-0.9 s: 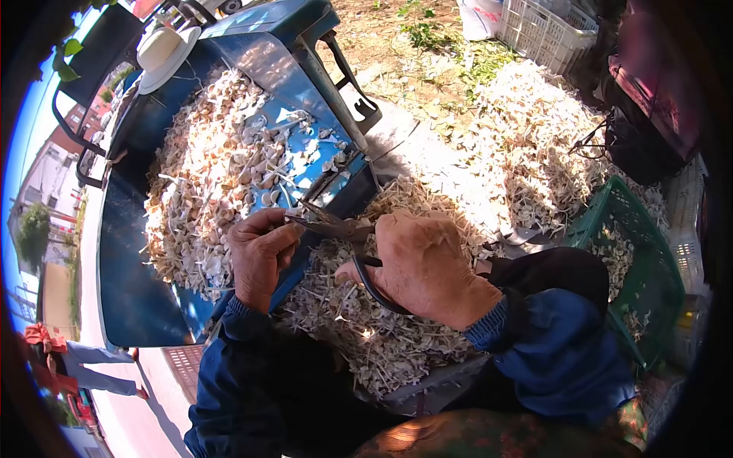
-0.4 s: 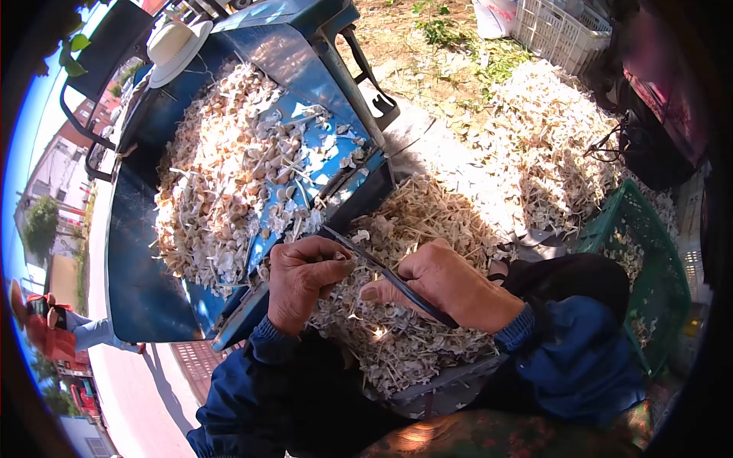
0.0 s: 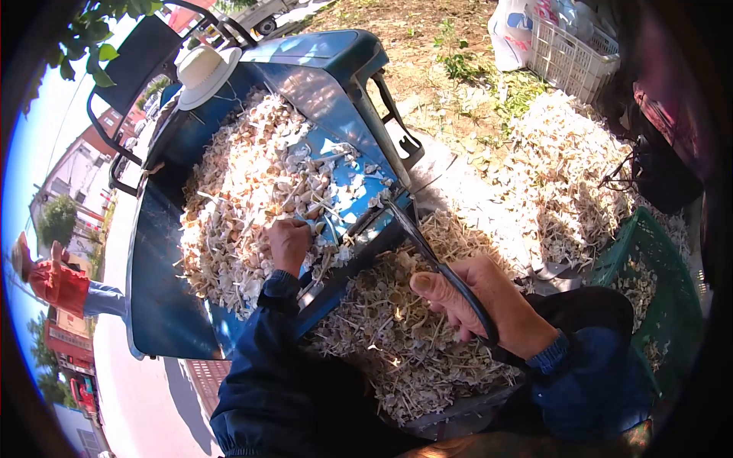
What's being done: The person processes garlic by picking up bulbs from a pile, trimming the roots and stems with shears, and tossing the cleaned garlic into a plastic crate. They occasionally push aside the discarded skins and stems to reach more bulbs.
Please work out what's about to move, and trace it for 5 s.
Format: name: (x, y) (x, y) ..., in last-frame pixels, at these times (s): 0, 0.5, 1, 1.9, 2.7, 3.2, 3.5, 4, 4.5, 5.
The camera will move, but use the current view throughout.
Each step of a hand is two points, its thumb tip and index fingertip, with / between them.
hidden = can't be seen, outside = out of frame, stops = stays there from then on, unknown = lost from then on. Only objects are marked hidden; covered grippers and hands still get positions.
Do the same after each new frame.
black metal shears: (435, 263) (444, 259) (417, 283) (391, 282) (459, 252) (480, 243) (484, 239) (450, 255) (489, 250) (459, 272)
white garlic bulb: hidden (303, 221) (282, 230) (318, 260) (301, 257) hidden hidden hidden hidden hidden
left hand: (302, 226)/(303, 225) (307, 224)/(308, 220) (285, 236)/(289, 235) (308, 260)/(332, 239) (302, 262)/(311, 249) (315, 228)/(312, 231) (314, 231)/(306, 235) (305, 266)/(305, 257) (329, 255)/(323, 256) (299, 265)/(302, 277)
right hand: (418, 282)/(441, 312) (426, 276)/(447, 306) (385, 300)/(434, 318) (374, 327)/(429, 284) (442, 262)/(470, 312) (448, 261)/(489, 297) (457, 259)/(479, 288) (423, 273)/(446, 298) (461, 275)/(478, 292) (426, 298)/(477, 294)

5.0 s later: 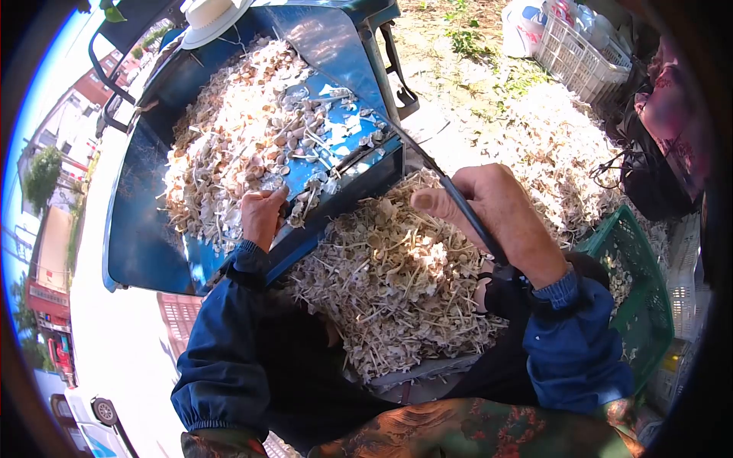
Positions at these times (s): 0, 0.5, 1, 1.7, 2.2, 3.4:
black metal shears: (447, 184) (330, 201) (325, 193) (311, 194) (347, 178) (393, 248)
left hand: (285, 191)/(286, 204) (289, 197)/(287, 208) (292, 197)/(290, 204) (291, 191)/(287, 200) (272, 166)/(273, 168) (242, 412)/(246, 405)
right hand: (415, 200)/(462, 214) (347, 207)/(351, 197) (346, 197)/(348, 190) (326, 196)/(326, 191) (351, 192)/(372, 180) (380, 263)/(410, 249)

